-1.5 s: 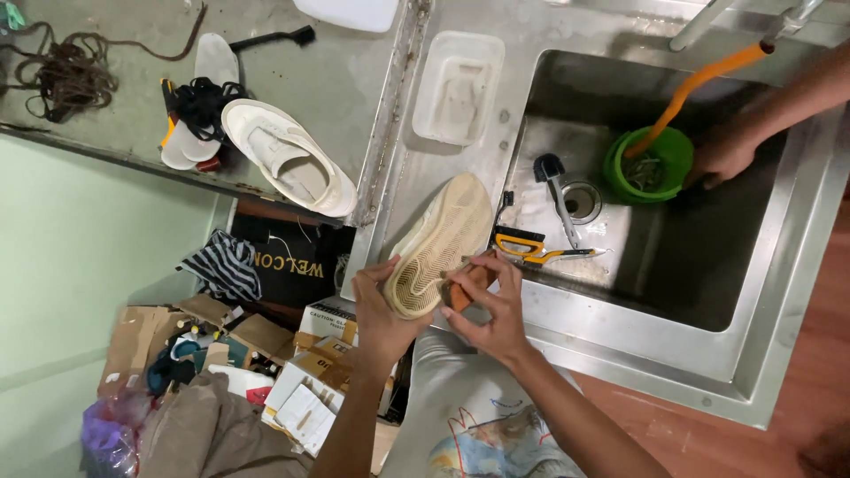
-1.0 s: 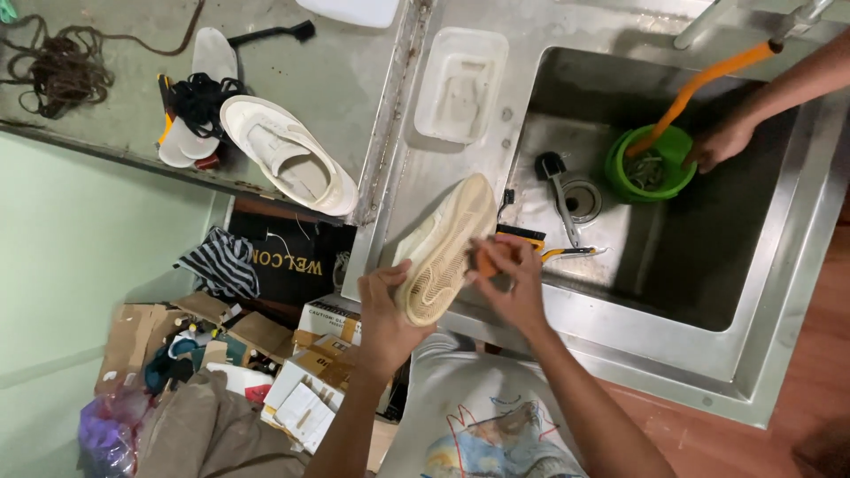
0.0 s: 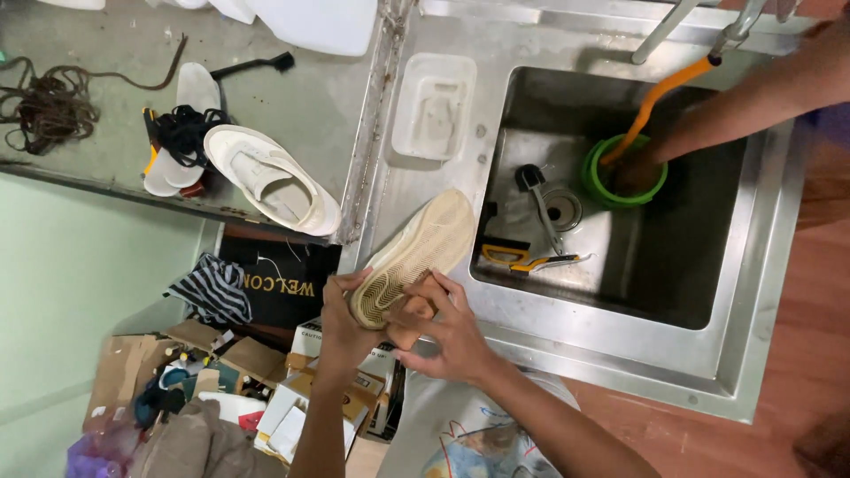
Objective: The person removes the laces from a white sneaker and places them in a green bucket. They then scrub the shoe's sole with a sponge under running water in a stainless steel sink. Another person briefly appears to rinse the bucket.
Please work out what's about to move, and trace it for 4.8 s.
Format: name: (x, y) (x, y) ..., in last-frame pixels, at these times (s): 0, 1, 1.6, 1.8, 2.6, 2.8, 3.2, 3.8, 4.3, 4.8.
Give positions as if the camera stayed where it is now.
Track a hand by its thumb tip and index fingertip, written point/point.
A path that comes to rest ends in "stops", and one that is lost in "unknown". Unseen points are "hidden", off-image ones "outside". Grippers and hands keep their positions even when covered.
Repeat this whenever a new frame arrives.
white sneaker with cream sole: (413, 256) (405, 241) (401, 252) (380, 255) (394, 274) (394, 276) (397, 266) (398, 265) (391, 273) (398, 268)
orange scrub brush: (409, 320) (473, 247) (406, 303) (411, 249) (426, 240) (397, 263) (405, 271) (435, 241) (399, 264) (453, 226)
left hand: (398, 327)/(358, 286) (390, 302)/(348, 269) (399, 306)/(394, 243) (406, 299)/(392, 228) (390, 310)/(375, 250) (389, 308)/(371, 257) (388, 311)/(377, 260) (396, 311)/(383, 250) (385, 320)/(370, 258) (382, 322)/(363, 259)
right hand: (404, 332)/(404, 301) (460, 260)/(468, 233) (388, 336)/(392, 288) (387, 280)/(396, 226) (400, 264)/(412, 222) (368, 296)/(380, 240) (384, 296)/(391, 246) (412, 264)/(425, 226) (377, 279)/(390, 231) (432, 247)/(444, 213)

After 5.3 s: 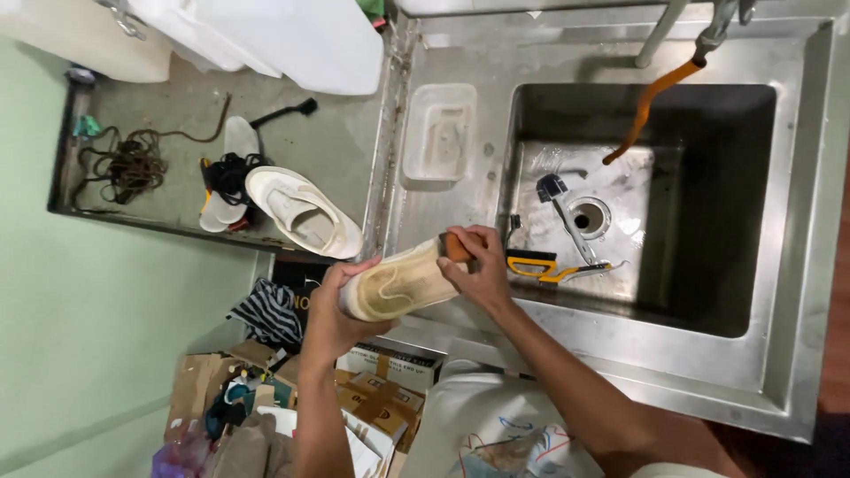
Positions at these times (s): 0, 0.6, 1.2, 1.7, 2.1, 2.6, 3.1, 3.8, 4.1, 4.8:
white sneaker with cream sole: (400, 280) (394, 275) (396, 270) (390, 274) (398, 265) (414, 269) (414, 280) (413, 297) (410, 294) (413, 285)
orange scrub brush: (458, 247) (412, 241) (394, 251) (406, 239) (405, 290) (424, 298) (429, 302) (471, 311) (483, 301) (387, 342)
left hand: (396, 327)/(368, 273) (411, 303)/(387, 250) (404, 309)/(377, 253) (412, 305)/(379, 253) (413, 303)/(390, 250) (420, 311)/(398, 255) (409, 328)/(382, 282) (406, 348)/(370, 306) (402, 343)/(368, 303) (395, 330)/(379, 298)
right hand: (439, 269)/(448, 237) (385, 278)/(391, 233) (373, 280)/(378, 235) (384, 268)/(386, 227) (383, 313)/(383, 277) (401, 322)/(411, 283) (406, 329)/(417, 289) (445, 322)/(461, 294) (456, 316)/(476, 292) (369, 364)/(379, 324)

